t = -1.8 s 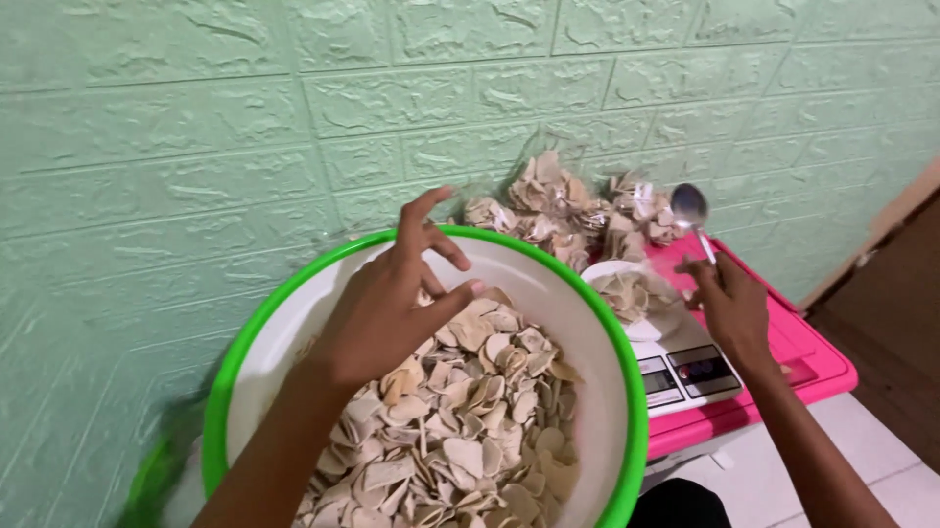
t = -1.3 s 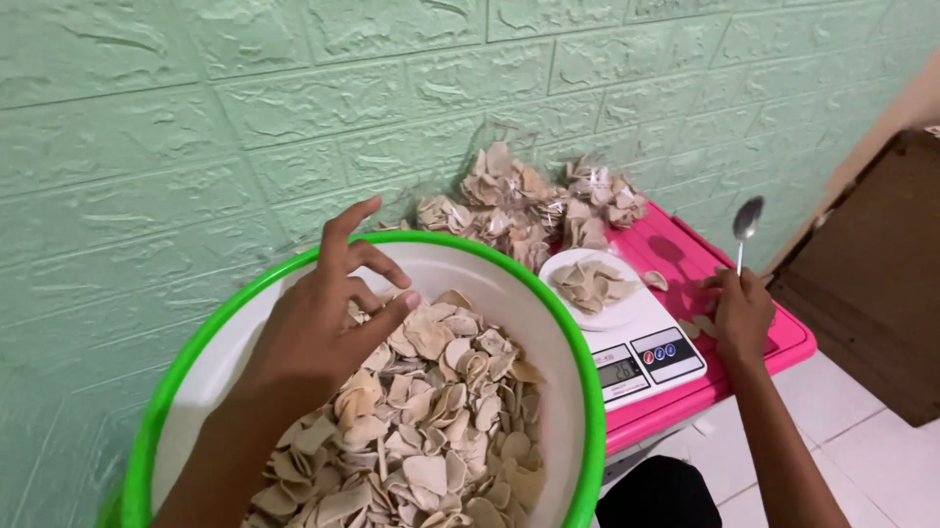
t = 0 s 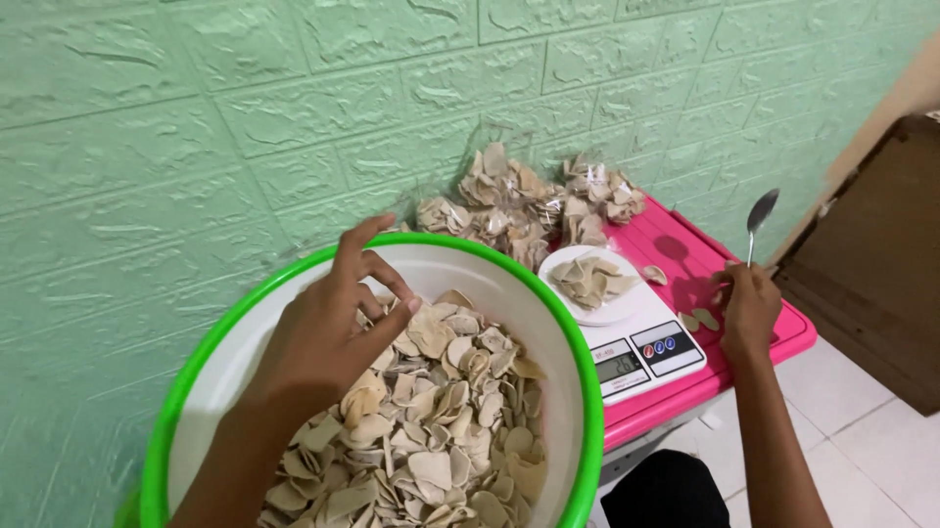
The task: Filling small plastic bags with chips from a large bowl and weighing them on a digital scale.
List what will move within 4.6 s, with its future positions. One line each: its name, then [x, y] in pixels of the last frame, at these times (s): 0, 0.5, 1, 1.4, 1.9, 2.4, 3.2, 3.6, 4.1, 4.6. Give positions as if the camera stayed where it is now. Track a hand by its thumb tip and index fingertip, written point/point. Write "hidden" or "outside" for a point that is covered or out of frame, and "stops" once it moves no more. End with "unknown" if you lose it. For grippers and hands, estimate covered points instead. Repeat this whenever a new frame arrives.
metal spoon: [754, 235] [746, 233] [744, 205] [463, 342] [421, 367] [415, 374] [426, 396] [477, 340] [420, 400] [422, 432]
left hand: [406, 315]/[386, 222] [403, 307]/[387, 220] [396, 302]/[382, 217] [380, 304]/[369, 222] stops
right hand: [735, 268]/[721, 275] [739, 266]/[723, 274] [724, 249]/[701, 241] [520, 319]/[488, 324] [462, 333]/[437, 348] [459, 351]/[435, 350] [470, 350]/[434, 381] [531, 298]/[490, 325] [476, 369]/[445, 377] [478, 372]/[439, 411]

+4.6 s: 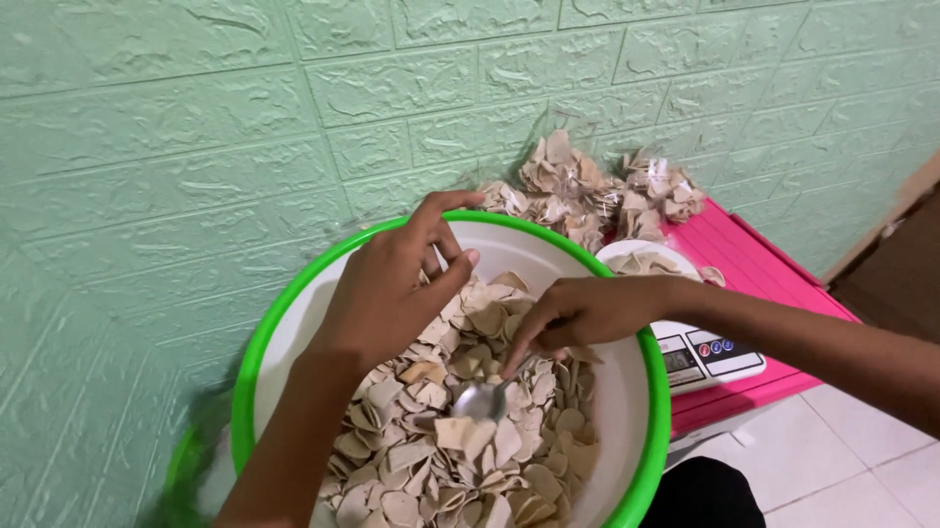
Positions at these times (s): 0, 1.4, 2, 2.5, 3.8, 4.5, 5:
metal spoon: [492, 395] [519, 420] [529, 438] [527, 410] [616, 308] [755, 234] [730, 255]
spoonful of beige chips: hidden hidden hidden [517, 444] [590, 338] [713, 239] [688, 254]
right hand: [549, 343]/[509, 376] [574, 366]/[539, 396] [583, 415]/[547, 418] [581, 367]/[539, 399] [665, 270]/[627, 299] [794, 225]/[758, 227] [774, 256]/[736, 253]

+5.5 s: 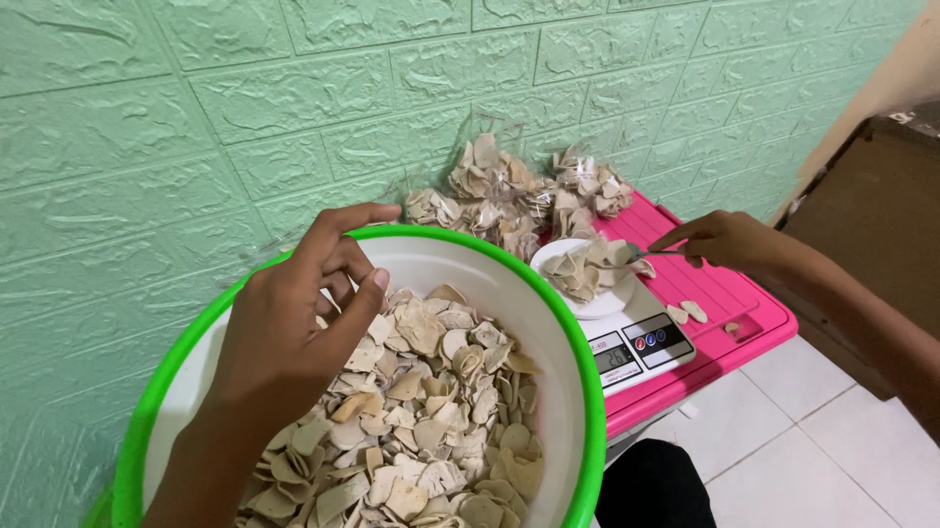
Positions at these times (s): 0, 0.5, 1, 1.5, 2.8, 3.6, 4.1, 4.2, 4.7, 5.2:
metal spoon: [646, 254] [649, 246] [655, 240] [654, 217] [483, 334] [593, 225] [622, 187] [656, 172] [718, 190] [628, 175]
small clear bag of chips: [583, 273] [583, 273] [583, 273] [583, 273] hidden [597, 269] [640, 226] [657, 206] [691, 200] [626, 197]
right hand: [695, 256]/[659, 250] [701, 251]/[665, 247] [706, 240]/[672, 240] [706, 221]/[670, 218] [551, 313]/[517, 303] [624, 244]/[621, 250] [664, 209]/[666, 204] [695, 187]/[699, 181] [731, 190]/[732, 187] [653, 198]/[655, 184]

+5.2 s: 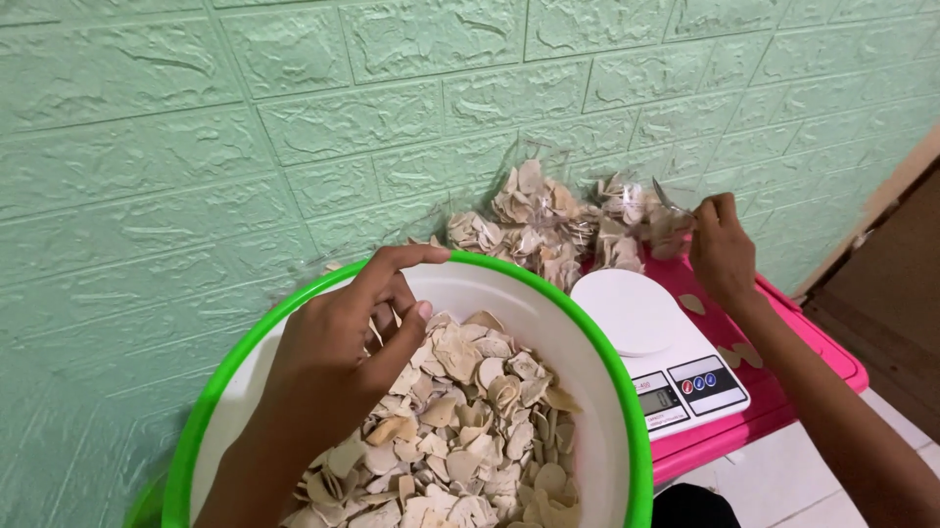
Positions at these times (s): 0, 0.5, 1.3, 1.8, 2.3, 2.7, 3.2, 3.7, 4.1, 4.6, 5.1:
metal spoon: [671, 205] [675, 199] [689, 413] [700, 413] [700, 415] [692, 414] [510, 291] [501, 278] [450, 328] [415, 313] [463, 323]
empty clear plastic bag: hidden hidden hidden hidden [216, 508] [172, 485] [220, 285] [417, 276] [418, 298] [395, 285] [322, 260]
left hand: [421, 323]/[437, 262] [381, 291]/[403, 236] [229, 522]/[196, 501] outside outside [168, 505]/[180, 507] [225, 311]/[207, 300] [382, 319]/[373, 304] [409, 313]/[417, 277] [378, 235]/[392, 176] [183, 216]/[250, 209]
right hand: [697, 230]/[700, 216] [682, 241]/[697, 224] [631, 426]/[654, 435] [636, 430]/[657, 433] [635, 430]/[657, 434] [632, 426]/[652, 431] [564, 342]/[544, 347] [550, 301]/[539, 296] [510, 333]/[502, 336] [474, 321]/[474, 348] [540, 345]/[512, 344]

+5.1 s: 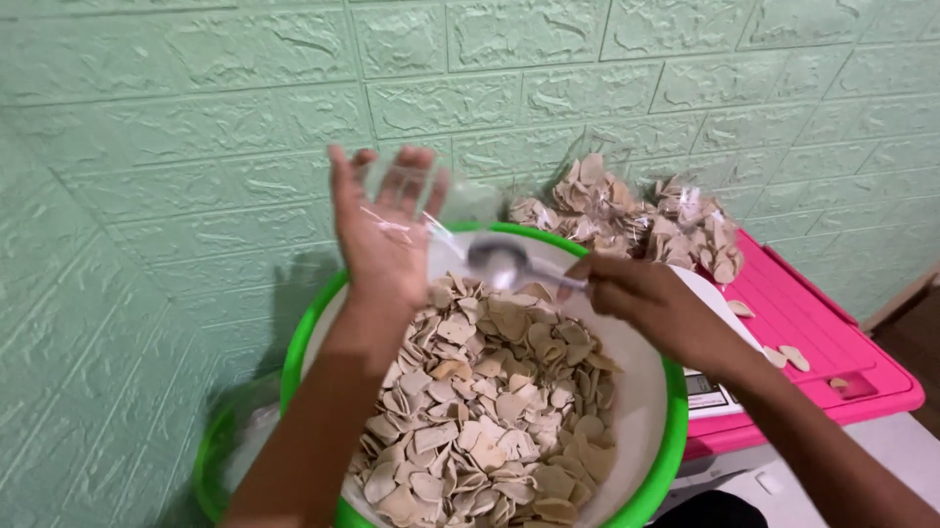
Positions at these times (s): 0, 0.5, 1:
metal spoon: [529, 271] [502, 422] [528, 461]
left hand: [333, 155]/[372, 159] [328, 166]/[364, 170] [311, 175]/[349, 178]
right hand: [595, 293]/[568, 295] [575, 417]/[541, 418] [580, 437]/[550, 460]

